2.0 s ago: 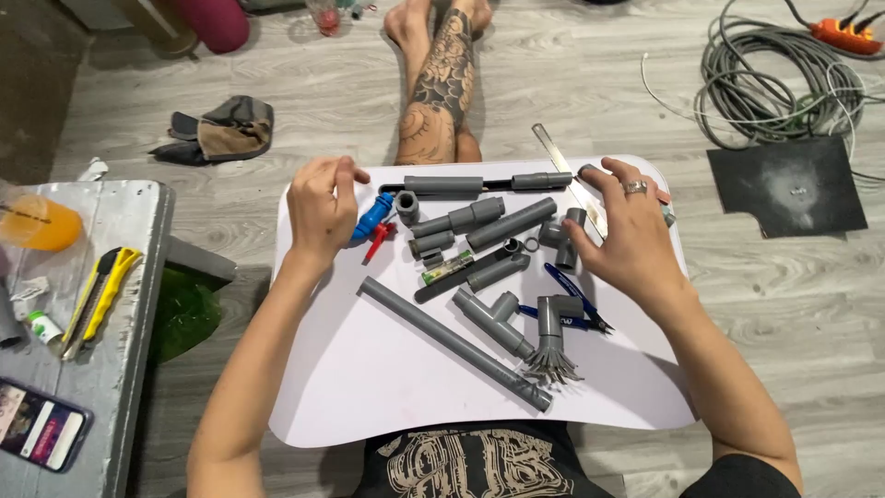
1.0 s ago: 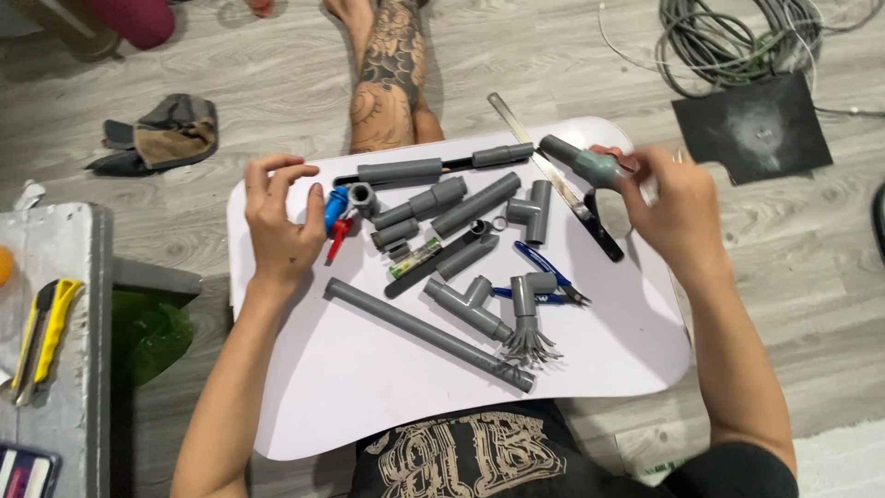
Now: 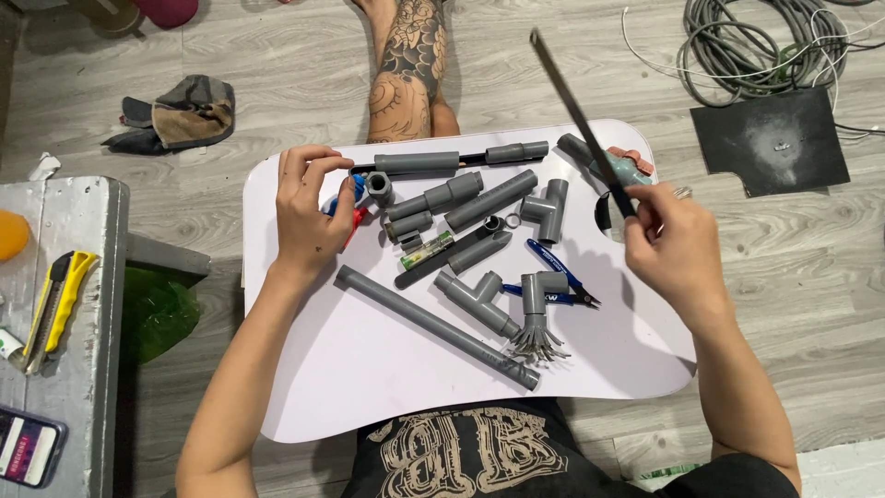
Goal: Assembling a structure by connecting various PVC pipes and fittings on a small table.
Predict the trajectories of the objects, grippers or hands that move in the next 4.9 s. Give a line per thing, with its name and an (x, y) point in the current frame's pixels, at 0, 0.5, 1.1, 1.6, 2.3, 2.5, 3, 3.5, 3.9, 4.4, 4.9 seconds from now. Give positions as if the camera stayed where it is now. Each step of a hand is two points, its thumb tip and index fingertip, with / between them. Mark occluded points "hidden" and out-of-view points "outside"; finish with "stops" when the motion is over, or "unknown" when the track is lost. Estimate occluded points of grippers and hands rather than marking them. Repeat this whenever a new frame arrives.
hacksaw blade with black handle: (584, 127) (562, 125) (556, 129) (558, 151) (554, 167) (553, 169) (546, 161) stops
blue plastic faucet: (355, 188) (355, 188) (340, 197) (330, 211) stops
left hand: (349, 175)/(353, 167) (356, 186)/(375, 186) (370, 196)/(379, 197) (411, 250)/(403, 240) (414, 256)/(401, 246) (410, 247)/(408, 240) (404, 247)/(399, 239) (424, 243)/(417, 238) (420, 241)/(417, 239) (417, 244)/(413, 239) (417, 245)/(410, 242)
right hand: (634, 224)/(625, 195) (583, 197)/(597, 174) (589, 201)/(597, 184) (602, 219)/(602, 198) (581, 228)/(594, 208) (584, 229)/(600, 207) (536, 208)/(549, 223) (486, 229)/(488, 226) (487, 225)/(488, 222) (490, 228)/(490, 224) (484, 223)/(491, 222)

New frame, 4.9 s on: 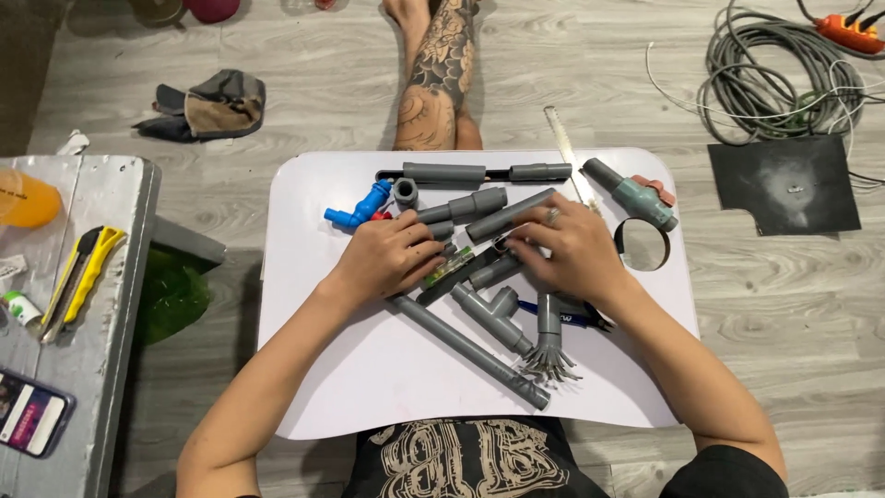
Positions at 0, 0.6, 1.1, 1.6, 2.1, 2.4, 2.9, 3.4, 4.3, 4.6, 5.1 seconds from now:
medium plain gray PVC pipe: (509, 216) (507, 225) (556, 197) (567, 201) (547, 227) (545, 232) (543, 239) stops
stepped gray pipe with coupling: (462, 209) (462, 209) (491, 196) (502, 205) (450, 228) (446, 231) (444, 232) (444, 234) (445, 233) (442, 234) (433, 252)
left hand: (441, 252)/(435, 249) (432, 239)/(434, 241) (486, 204)/(486, 191) (499, 217)/(503, 192) (487, 237)/(505, 214) (499, 243)/(503, 220) (494, 242)/(498, 219) (495, 244)/(500, 219) (491, 240)/(506, 217) (492, 240)/(505, 218) (490, 243)/(491, 207)
right hand: (509, 237)/(516, 236) (530, 225)/(519, 210) (586, 210)/(564, 178) (591, 212)/(570, 181) (573, 233)/(553, 211) (552, 241)/(545, 214) (537, 247)/(536, 220) (534, 253)/(536, 228) (531, 257)/(534, 231) (528, 248)/(532, 220) (552, 245)/(544, 219)

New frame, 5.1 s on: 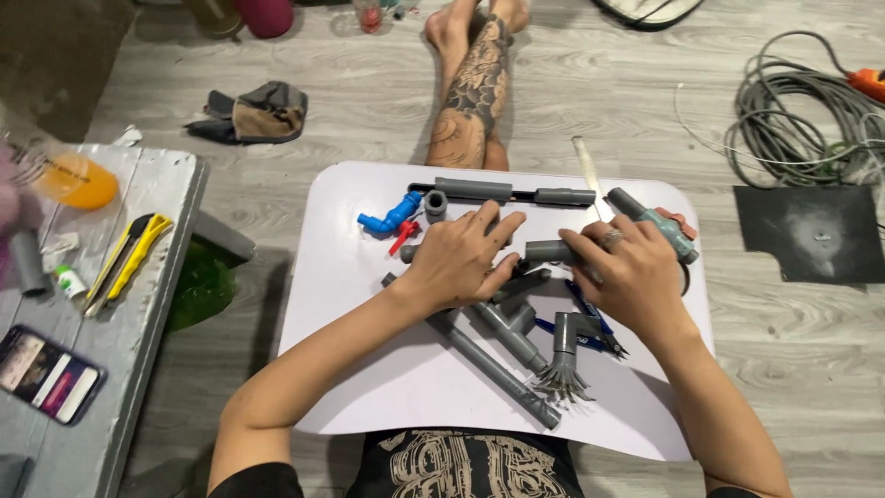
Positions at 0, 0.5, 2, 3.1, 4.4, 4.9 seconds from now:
blue plastic faucet: (391, 219) (391, 219) (391, 219) (391, 219) (365, 188) (368, 189)
small red tap handle: (404, 237) (404, 237) (404, 237) (404, 237) (375, 207) (372, 214)
medium plain gray PVC pipe: (560, 252) (590, 231) (625, 204) (390, 208) stops
stepped gray pipe with coupling: (460, 257) (497, 244) (570, 216) (562, 219) stops
left hand: (516, 252)/(520, 218) (486, 259)/(510, 228) (549, 222)/(562, 212) (387, 234)/(380, 202) (385, 242)/(369, 217) (386, 226)/(364, 173)
right hand: (575, 260)/(569, 234) (602, 244)/(589, 202) (627, 222)/(644, 185) (588, 230)/(605, 196) (582, 235)/(587, 210) (585, 238)/(586, 211)

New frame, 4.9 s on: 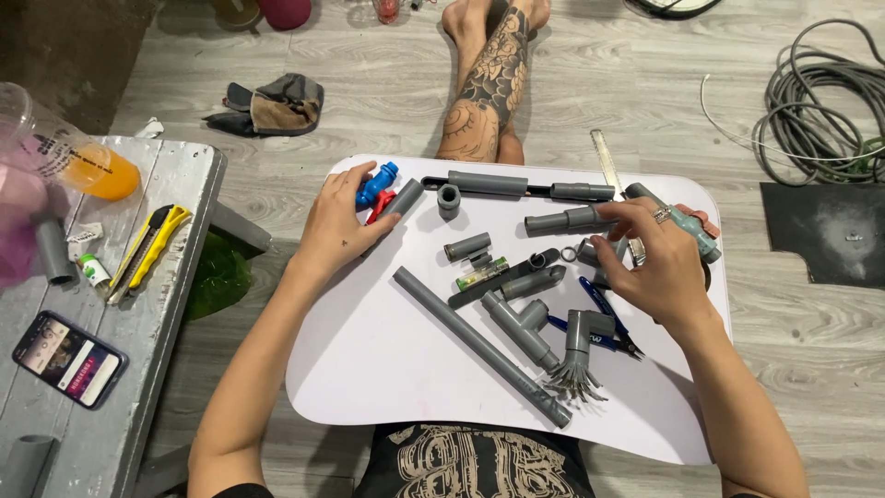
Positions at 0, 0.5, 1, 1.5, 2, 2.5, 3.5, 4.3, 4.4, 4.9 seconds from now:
blue plastic faucet: (376, 183) (369, 190) (391, 190) (398, 196) (387, 189) (364, 191) stops
small red tap handle: (382, 205) (382, 205) (383, 193) (385, 182) (373, 172) (356, 173) stops
medium plain gray PVC pipe: (397, 209) (398, 228) (398, 228) (408, 216) (394, 206) (396, 254) stops
small gray pipe sleeve: hidden hidden hidden hidden hidden hidden (536, 263) (544, 259) (547, 259) (546, 280)
left hand: (395, 219)/(373, 166) (360, 199)/(353, 183) (399, 218)/(393, 203) (407, 233)/(395, 206) (390, 222)/(390, 181) (455, 239)/(479, 231) (490, 267)/(499, 270) (492, 275)/(493, 269) (493, 274)/(493, 270) (501, 294)/(490, 281)
right hand: (597, 236)/(599, 207) (601, 231)/(605, 208) (598, 231)/(603, 209) (597, 237)/(600, 214) (603, 233)/(604, 217) (624, 255)/(636, 258) (587, 255)/(569, 247) (556, 258)/(553, 258) (559, 260)/(558, 258) (551, 283)/(560, 287)

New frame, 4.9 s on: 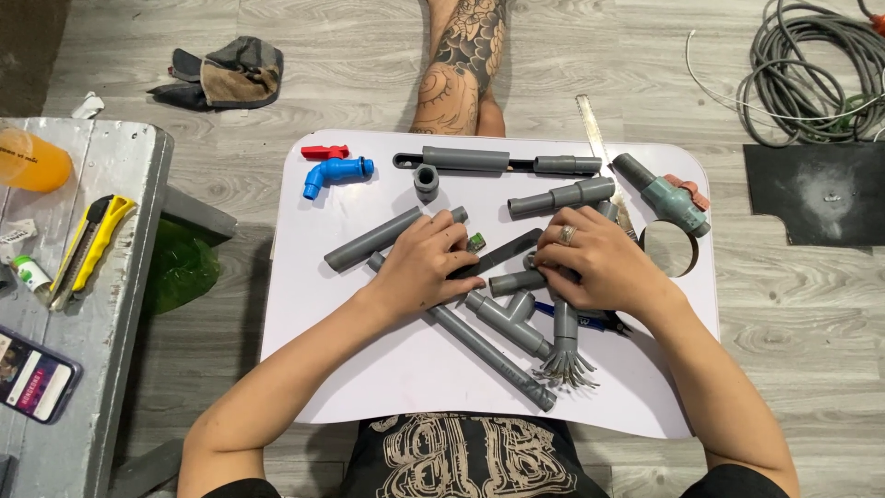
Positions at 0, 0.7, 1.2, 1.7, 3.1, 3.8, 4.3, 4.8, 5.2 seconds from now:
flat black sanding file: (498, 255) (501, 232) (511, 217) (503, 232) (505, 236) (510, 211) (516, 222) (524, 225) (517, 233)
small gray pipe sleeve: (532, 260) (553, 223) (558, 216) (555, 234) (527, 233) hidden hidden hidden hidden
left hand: (486, 276)/(474, 263) (471, 242)/(473, 239) (474, 241)/(476, 236) (473, 253)/(478, 249) (472, 251)/(507, 236) (463, 236)/(487, 219) (469, 243)/(469, 200) (468, 247)/(479, 233) (462, 251)/(481, 237)
right hand: (538, 263)/(547, 267) (561, 228)/(557, 232) (572, 217)/(570, 223) (566, 232)/(564, 243) (536, 244)/(553, 249) (534, 240)/(562, 188) (571, 220)/(567, 216) (575, 209)/(573, 210) (574, 218)/(570, 220)

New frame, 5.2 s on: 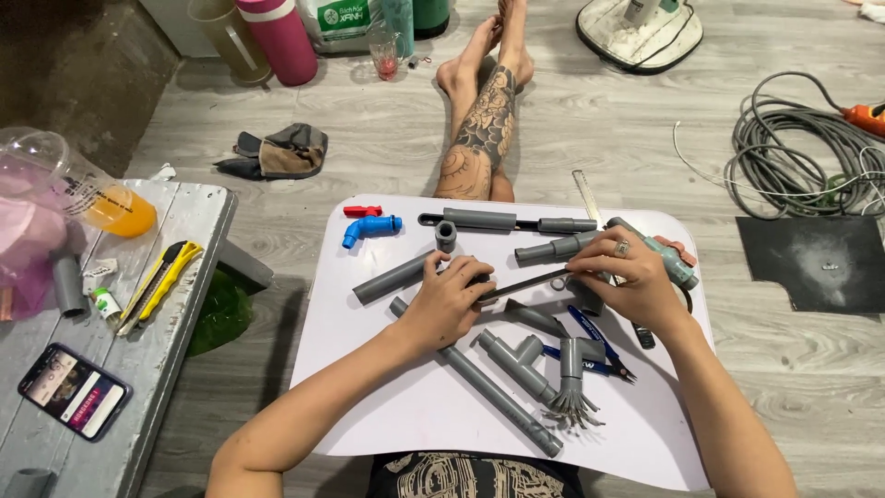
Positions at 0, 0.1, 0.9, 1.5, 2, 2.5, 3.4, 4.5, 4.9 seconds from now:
flat black sanding file: (526, 284) (525, 285) (523, 291) (516, 293) (514, 286) (521, 283) (507, 291) stops
left hand: (476, 299)/(493, 286) (476, 300)/(495, 288) (499, 300)/(507, 286) (498, 305)/(503, 285) (494, 297)/(499, 277) stops
right hand: (576, 271)/(572, 271) (575, 272)/(569, 271) (566, 276)/(564, 276) (559, 275)/(556, 281) (558, 277)/(553, 281) (558, 276)/(554, 280) (533, 289)/(523, 293) (537, 294)/(528, 291) (543, 294)/(535, 294)

